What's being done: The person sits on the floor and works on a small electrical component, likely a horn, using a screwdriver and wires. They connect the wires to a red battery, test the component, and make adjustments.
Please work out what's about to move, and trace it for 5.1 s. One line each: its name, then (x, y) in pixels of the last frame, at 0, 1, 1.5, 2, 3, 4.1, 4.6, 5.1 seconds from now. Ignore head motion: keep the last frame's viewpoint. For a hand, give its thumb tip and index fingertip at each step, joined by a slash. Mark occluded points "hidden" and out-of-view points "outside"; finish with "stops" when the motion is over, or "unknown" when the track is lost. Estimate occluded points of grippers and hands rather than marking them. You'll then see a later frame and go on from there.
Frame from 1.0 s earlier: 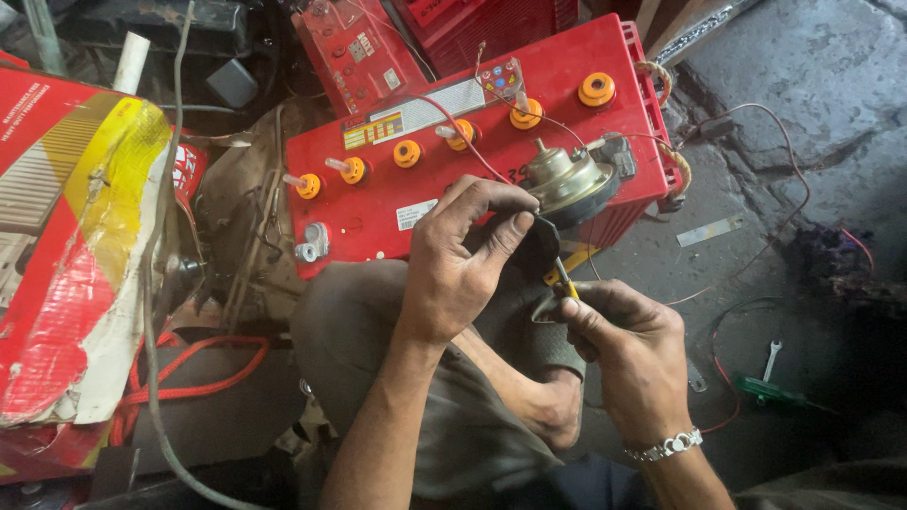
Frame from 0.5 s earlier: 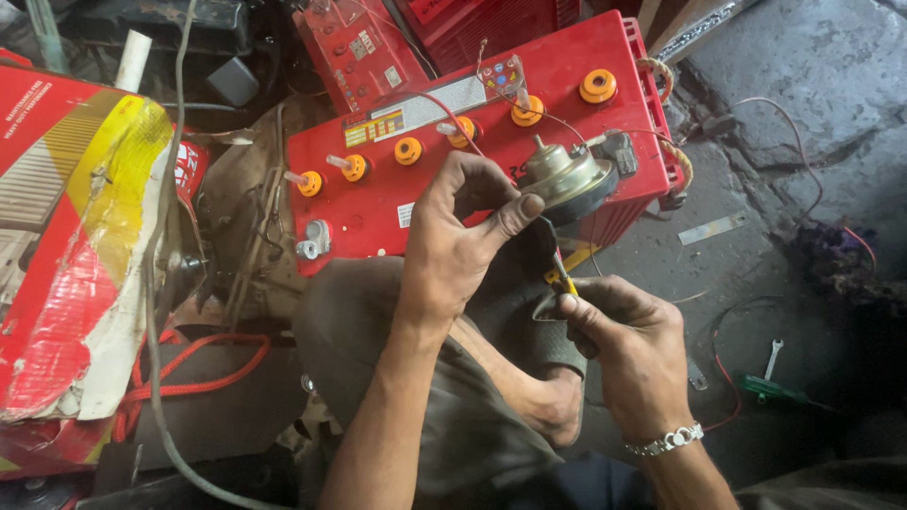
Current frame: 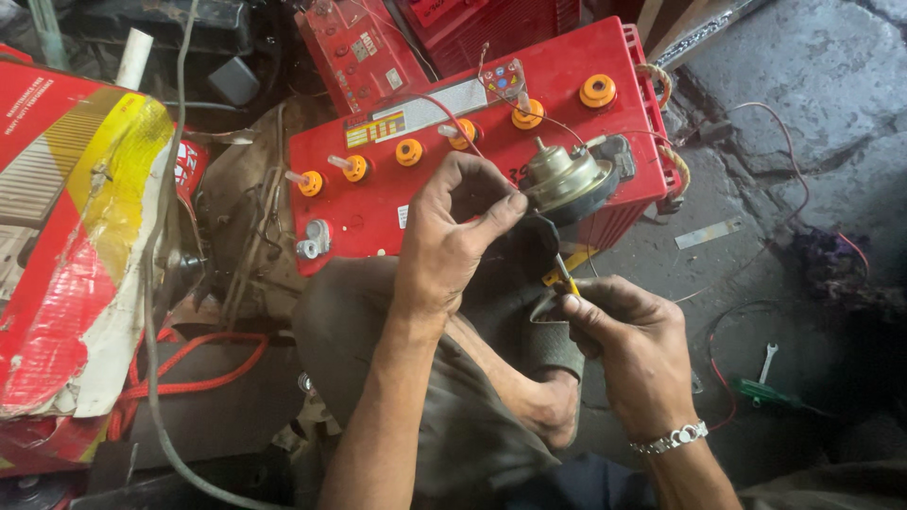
yellow screwdriver with green handle: (572, 288) (569, 288) (568, 288) (566, 290) (567, 286) (589, 277) (583, 278) (582, 279)
red wire: (485, 160) (491, 169) (486, 173) (475, 159) (501, 181) (557, 282) stops
left hand: (522, 201)/(502, 186) (513, 204)/(475, 177) (520, 207)/(486, 184) (532, 204)/(511, 200) (516, 223)/(523, 211) (524, 208)/(524, 191) (526, 209)/(521, 176) (515, 232)/(524, 192)
right hand: (565, 302)/(560, 297) (564, 302)/(557, 293) (563, 303)/(557, 294) (561, 304)/(554, 295) (563, 300)/(559, 287) (584, 289)/(587, 268) (580, 292)/(582, 268) (579, 288)/(578, 272)

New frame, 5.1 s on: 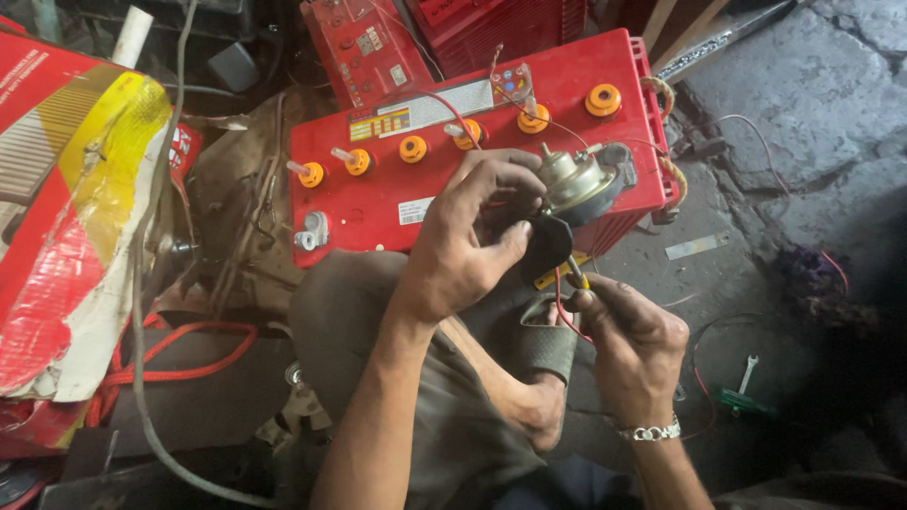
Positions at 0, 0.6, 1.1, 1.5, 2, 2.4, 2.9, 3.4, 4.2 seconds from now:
black and brass horn: (564, 203) (562, 184) (564, 184) (560, 182) (545, 169) (528, 171) (691, 315) (646, 305) (626, 310)
yellow screwdriver with green handle: (584, 283) (620, 286) (609, 297) (590, 278) (577, 267) (558, 251) outside (719, 439) (637, 379)
red wire: (558, 286) (567, 268) (567, 262) (564, 263) (560, 295) (526, 247) (518, 293) (492, 315) (489, 310)
left hand: (526, 230)/(540, 191) (532, 209)/(534, 180) (528, 210)/(532, 181) (531, 209)/(530, 180) (504, 200)/(506, 173) (491, 193)/(490, 157) (650, 313)/(659, 286) (624, 302)/(628, 293) (603, 323)/(603, 297)
right hand: (581, 292)/(580, 276) (598, 273)/(600, 258) (577, 277)/(586, 267) (574, 272)/(573, 258) (568, 265)/(580, 280) (572, 256)/(562, 261) (827, 447)/(784, 436) (703, 452)/(683, 430) (637, 427)/(649, 394)

